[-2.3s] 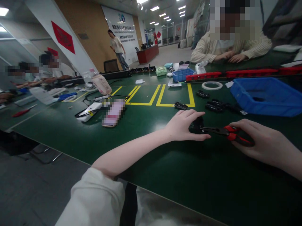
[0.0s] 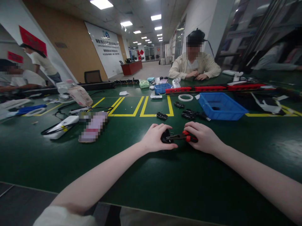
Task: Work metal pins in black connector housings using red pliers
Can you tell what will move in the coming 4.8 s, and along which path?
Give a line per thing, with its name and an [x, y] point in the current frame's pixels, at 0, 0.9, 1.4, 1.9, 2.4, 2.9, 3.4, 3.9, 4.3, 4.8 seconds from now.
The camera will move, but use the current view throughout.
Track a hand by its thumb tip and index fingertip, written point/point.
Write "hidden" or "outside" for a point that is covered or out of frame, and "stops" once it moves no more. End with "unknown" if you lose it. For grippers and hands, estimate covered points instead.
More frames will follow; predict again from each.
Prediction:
black connector housing: [166, 137] [166, 135] [167, 135] [167, 137] [169, 140] [169, 140] [170, 142] [169, 140] stops
left hand: [177, 147]/[173, 130] [176, 145]/[170, 127] [172, 139]/[170, 134] [172, 140]/[171, 136] [174, 144]/[177, 132] [176, 147]/[175, 133] [178, 148]/[171, 143] [177, 145]/[172, 140] [176, 144]/[172, 138] [176, 144]/[176, 134]
right hand: [189, 139]/[183, 133] [189, 137]/[186, 132] [189, 136]/[189, 131] [188, 135]/[189, 131] [194, 135]/[189, 132] [186, 137]/[190, 135] [189, 135]/[189, 132] [189, 137]/[185, 131] [189, 137]/[188, 134] [189, 138]/[189, 136]

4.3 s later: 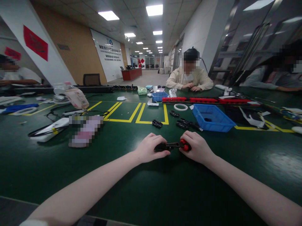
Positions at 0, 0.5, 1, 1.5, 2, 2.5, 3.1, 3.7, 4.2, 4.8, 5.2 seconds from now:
left hand: [169, 153]/[166, 147] [169, 153]/[170, 143] [170, 154]/[172, 145] [170, 156]/[163, 154] [169, 155]/[164, 152] [168, 154]/[164, 151] [169, 154]/[167, 143] [168, 149]/[171, 135] [169, 152]/[167, 140] stops

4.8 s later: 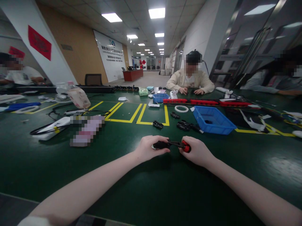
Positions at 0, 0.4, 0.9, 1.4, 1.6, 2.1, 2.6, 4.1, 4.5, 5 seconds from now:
black connector housing: [161, 145] [161, 145] [161, 145] [161, 145] [161, 145] [163, 146] [163, 148] [163, 150] stops
left hand: [169, 152]/[168, 143] [169, 152]/[168, 143] [168, 152]/[168, 144] [168, 153]/[167, 145] [168, 152]/[167, 143] [170, 153]/[170, 142] [173, 156]/[163, 150] [172, 157]/[163, 151] [171, 160]/[165, 150] [171, 157]/[163, 155]

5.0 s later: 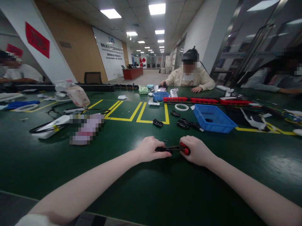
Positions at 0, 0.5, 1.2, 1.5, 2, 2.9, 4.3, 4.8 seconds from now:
left hand: [171, 155]/[163, 153] [172, 162]/[166, 150] [171, 156]/[165, 150] [171, 158]/[173, 143] [170, 159]/[174, 144] [171, 160]/[173, 148] stops
right hand: [183, 151]/[183, 149] [183, 151]/[184, 149] [183, 155]/[186, 156] [184, 156]/[186, 156] [183, 156]/[186, 156] [183, 156]/[185, 156] [185, 155]/[187, 154] [185, 155]/[187, 155]

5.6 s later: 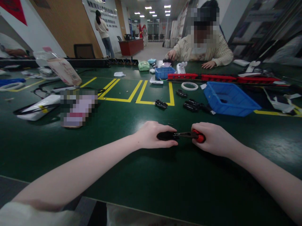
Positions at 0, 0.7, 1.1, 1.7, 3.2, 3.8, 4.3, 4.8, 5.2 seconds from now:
red-handled needle-nose pliers: [194, 135] [193, 137] [193, 135] [193, 129] [197, 129] stops
left hand: [176, 145]/[177, 133] [177, 146]/[178, 133] [177, 146]/[178, 133] [176, 153]/[176, 134] [178, 155]/[176, 138] stops
right hand: [194, 140]/[196, 140] [192, 141]/[195, 141] [191, 139]/[191, 136] [188, 135]/[185, 127] [185, 142]/[184, 143] [184, 142]/[182, 143] [184, 142]/[182, 144] stops

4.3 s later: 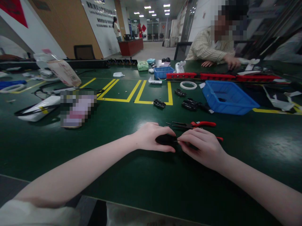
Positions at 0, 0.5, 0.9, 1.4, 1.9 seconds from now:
left hand: [175, 153]/[174, 138] [174, 154]/[174, 139] [175, 155]/[174, 139] [174, 152]/[174, 138] [166, 150]/[173, 138]
right hand: [181, 141]/[179, 143] [180, 142]/[178, 142] [180, 143]/[178, 144] [184, 136]/[182, 128] [194, 136]/[194, 119]

